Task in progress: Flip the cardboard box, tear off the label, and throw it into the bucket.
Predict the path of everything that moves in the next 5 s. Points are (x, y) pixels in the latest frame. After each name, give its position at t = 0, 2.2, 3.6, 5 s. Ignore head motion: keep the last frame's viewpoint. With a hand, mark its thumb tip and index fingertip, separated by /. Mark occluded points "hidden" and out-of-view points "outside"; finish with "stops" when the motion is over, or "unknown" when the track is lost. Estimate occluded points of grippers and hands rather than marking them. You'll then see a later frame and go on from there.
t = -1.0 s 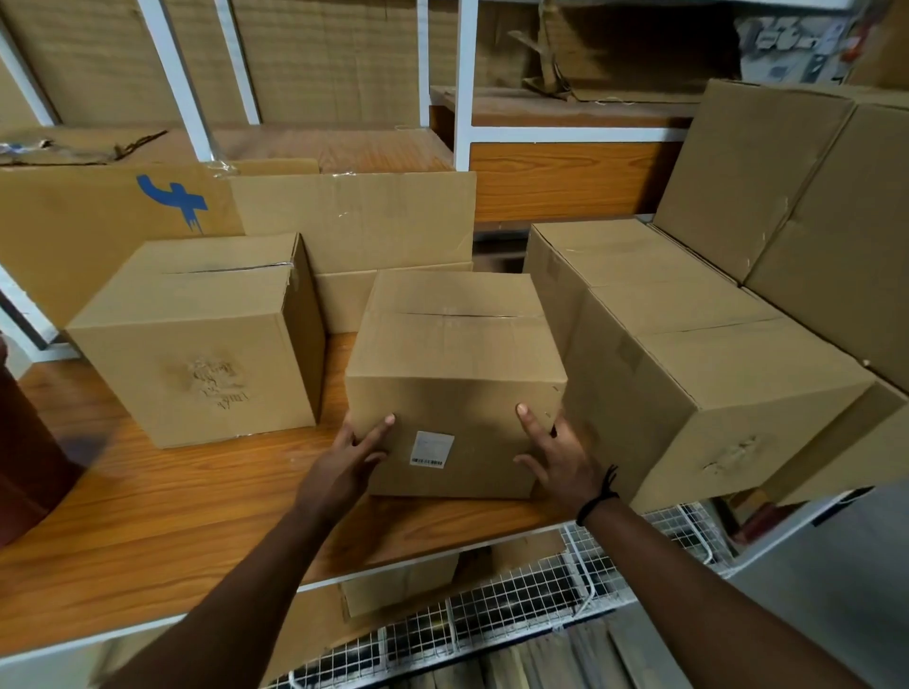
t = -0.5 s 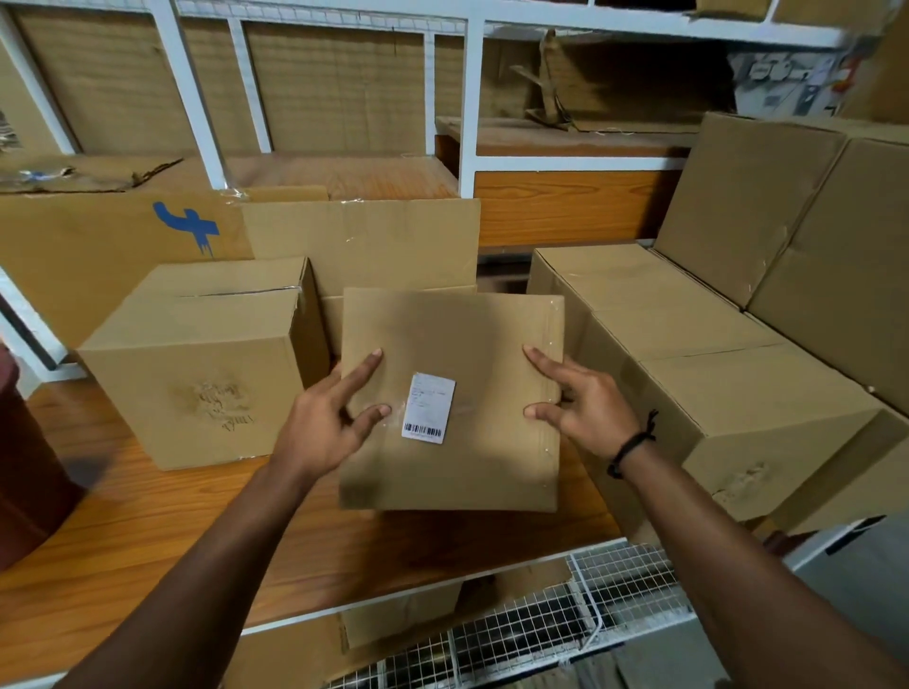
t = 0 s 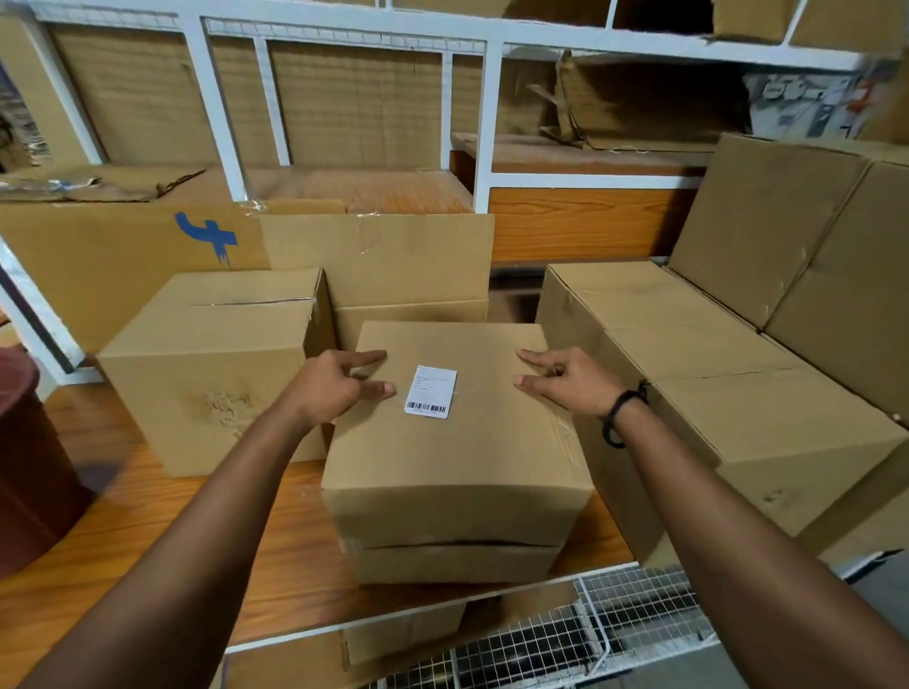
plain cardboard box: (454, 448) (448, 459) (444, 461) (373, 428)
white barcode label with blue back: (430, 392) (381, 403) (311, 332) outside
left hand: (400, 386)/(389, 348) (411, 422)/(380, 358) (411, 412)/(379, 351) outside
right hand: (513, 376)/(517, 348) (465, 367)/(459, 377) (447, 321)/(441, 327) outside

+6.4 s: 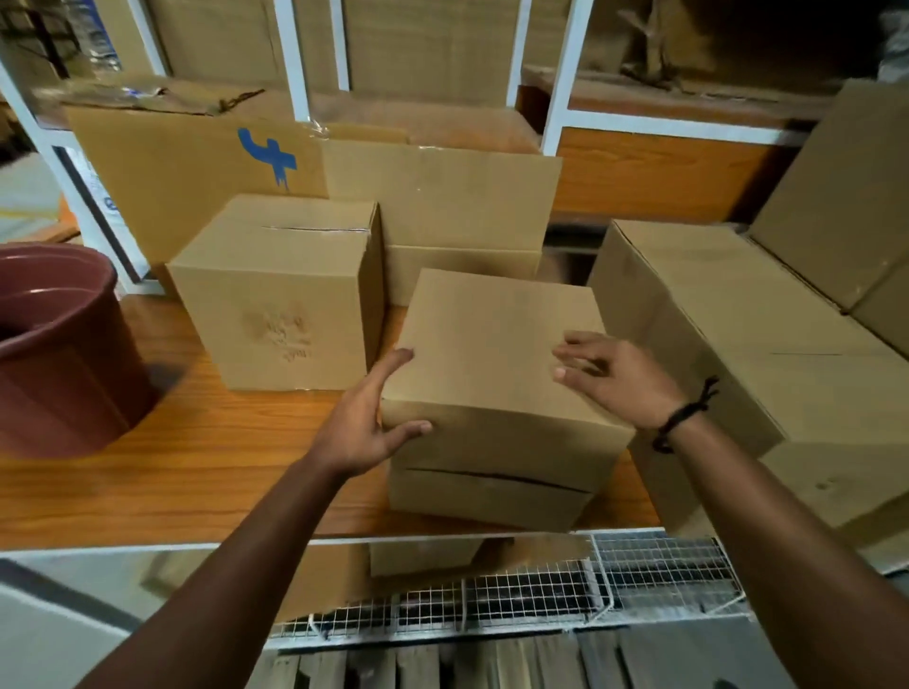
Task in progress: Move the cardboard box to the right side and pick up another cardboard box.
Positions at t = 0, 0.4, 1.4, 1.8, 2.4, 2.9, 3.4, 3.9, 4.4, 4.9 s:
plain cardboard box: (500, 398) (510, 394) (523, 373) (511, 420) (517, 415) (650, 260) (728, 210) (716, 211) (702, 211) (698, 204)
left hand: (438, 424)/(411, 345) (427, 435)/(382, 358) (454, 342)/(443, 281) (452, 337)/(447, 304) (464, 328)/(452, 280) (598, 103)/(596, 91) (777, 64)/(772, 76) (788, 47)/(762, 55) (788, 170)/(738, 83) (747, 246)/(737, 152)
right hand: (554, 372)/(552, 349) (617, 359)/(595, 339) (588, 338)/(599, 285) (571, 354)/(576, 328) (573, 342)/(593, 312) (781, 93)/(787, 76) (893, 78)/(884, 75) outside (821, 212)/(898, 137) (803, 233)/(884, 156)

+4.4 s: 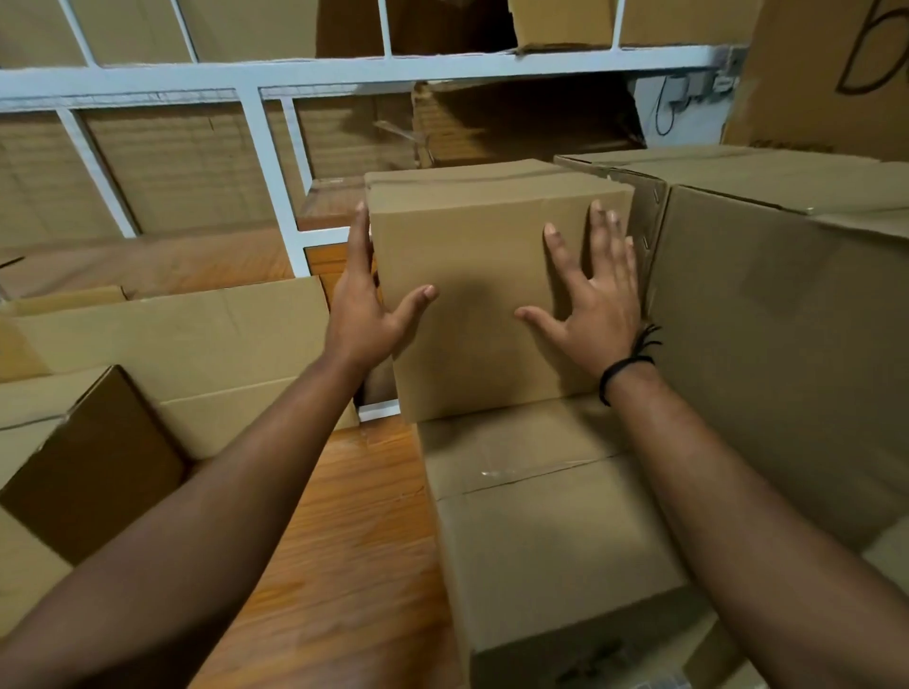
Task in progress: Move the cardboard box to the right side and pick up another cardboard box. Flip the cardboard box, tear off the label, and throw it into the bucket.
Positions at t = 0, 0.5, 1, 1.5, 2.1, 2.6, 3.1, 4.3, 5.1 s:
plain cardboard box: (497, 291) (501, 282) (508, 275) (524, 266) stops
cardboard box with scuffed patch: (78, 476) (78, 476) (78, 476) (78, 476) (93, 490) (173, 493) (205, 507) (183, 470) (191, 520)
left hand: (437, 284)/(355, 205) (453, 360)/(389, 272) (425, 380)/(423, 314) (158, 481)/(129, 432) outside outside outside outside outside
right hand: (519, 307)/(552, 224) (525, 326)/(557, 241) (510, 341)/(542, 256) (243, 453)/(240, 372) outside (63, 551)/(74, 488) (140, 602)/(113, 529) (108, 570)/(147, 487) (138, 510)/(190, 458)

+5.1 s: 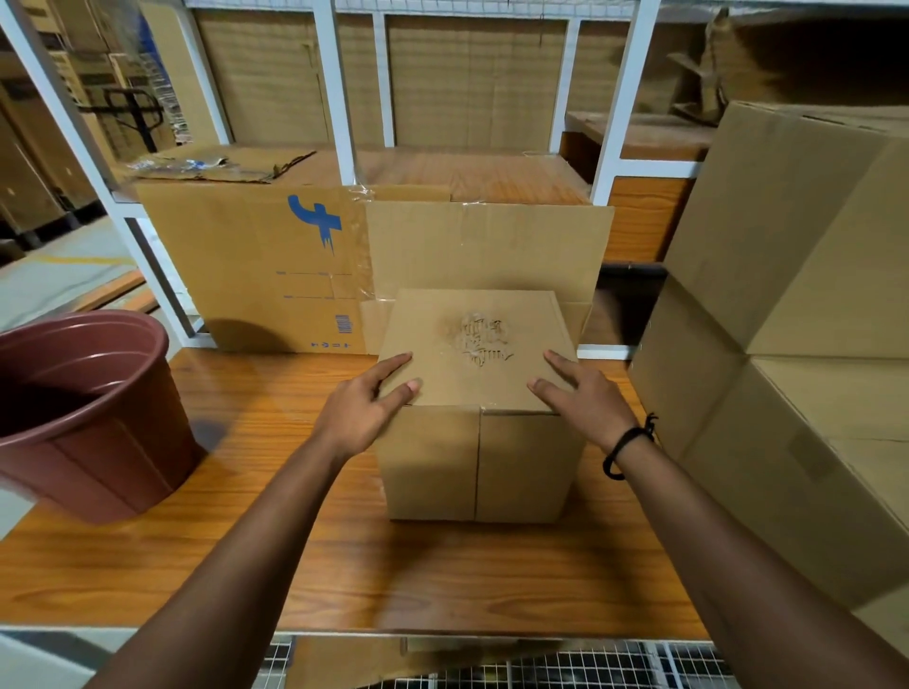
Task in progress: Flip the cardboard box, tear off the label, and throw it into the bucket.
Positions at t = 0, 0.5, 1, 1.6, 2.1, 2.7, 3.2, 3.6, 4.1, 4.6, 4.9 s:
cardboard box with scuffed patch: (479, 402) (477, 406) (475, 406) (491, 402) (491, 408) (489, 414) (486, 408) (488, 405) (512, 390) (510, 438) (508, 437)
left hand: (413, 379)/(410, 350) (413, 449)/(366, 374) (410, 411)/(405, 354) (426, 335)/(412, 308) (431, 351)/(434, 327) (400, 388)/(416, 380) (426, 439)/(397, 365) (431, 486)/(410, 420) (440, 365)/(418, 305) (458, 384)/(442, 345) (457, 413)/(445, 350)
right hand: (530, 378)/(547, 346) (548, 467)/(593, 392) (541, 426)/(566, 356) (576, 342)/(579, 307) (556, 346)/(565, 319) (582, 416)/(572, 377) (556, 455)/(602, 379) (542, 478)/(565, 421) (587, 359)/(596, 308) (569, 362)/(570, 336) (568, 362)/(569, 337)

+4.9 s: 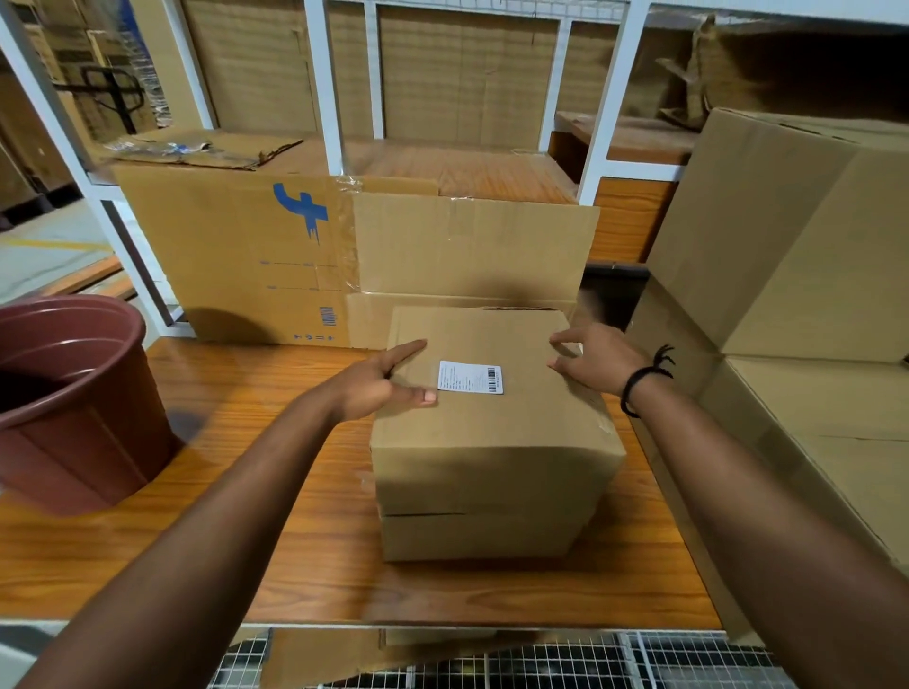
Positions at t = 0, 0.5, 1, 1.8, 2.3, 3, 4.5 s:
cardboard box with scuffed patch: (490, 430) (489, 430) (489, 432) (488, 433) (493, 430) (489, 432) (508, 421)
white barcode label with blue back: (470, 378) (470, 378) (468, 380) (468, 379) (467, 380) (464, 381) (366, 376)
left hand: (440, 405)/(431, 343) (434, 399)/(425, 342) (435, 398)/(424, 342) (436, 401)/(424, 343) (434, 401)/(422, 345) (436, 402)/(422, 343) (361, 374)/(365, 384)
right hand: (551, 358)/(552, 333) (525, 359)/(495, 369) (523, 355)/(499, 370) (470, 348)/(442, 368) (496, 362)/(488, 369) (437, 382)/(445, 368) (372, 381)/(371, 361)

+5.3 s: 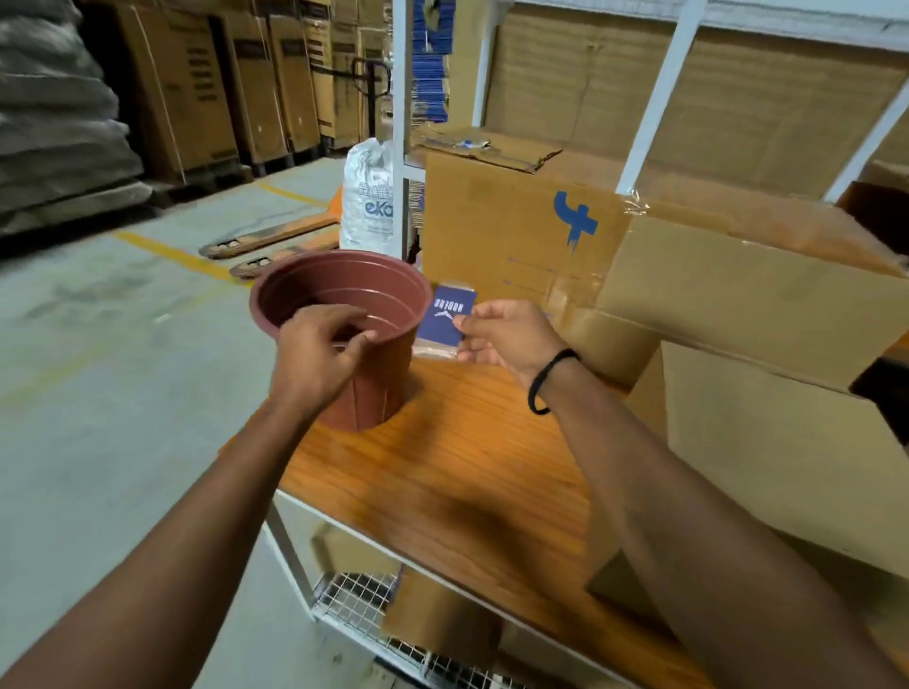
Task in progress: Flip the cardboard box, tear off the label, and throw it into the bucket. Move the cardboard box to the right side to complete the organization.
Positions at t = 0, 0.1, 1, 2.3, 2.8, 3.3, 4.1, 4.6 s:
cardboard box with scuffed patch: (760, 497) (760, 497) (760, 497) (730, 489) (721, 485) (734, 475) (699, 527) (749, 561)
white barcode label with blue back: (446, 318) (412, 295) hidden hidden hidden hidden hidden hidden
left hand: (373, 332)/(368, 324) (346, 333)/(337, 317) (336, 336)/(342, 338) (674, 502)/(705, 455) (653, 540)/(699, 506) (715, 444)/(712, 377) (733, 483)/(697, 421) (850, 515)/(789, 432)
right hand: (451, 328)/(465, 321) (419, 301)/(434, 291) (374, 303)/(388, 299) (817, 542)/(810, 503) (827, 613)/outside outside (882, 544)/(894, 489) outside

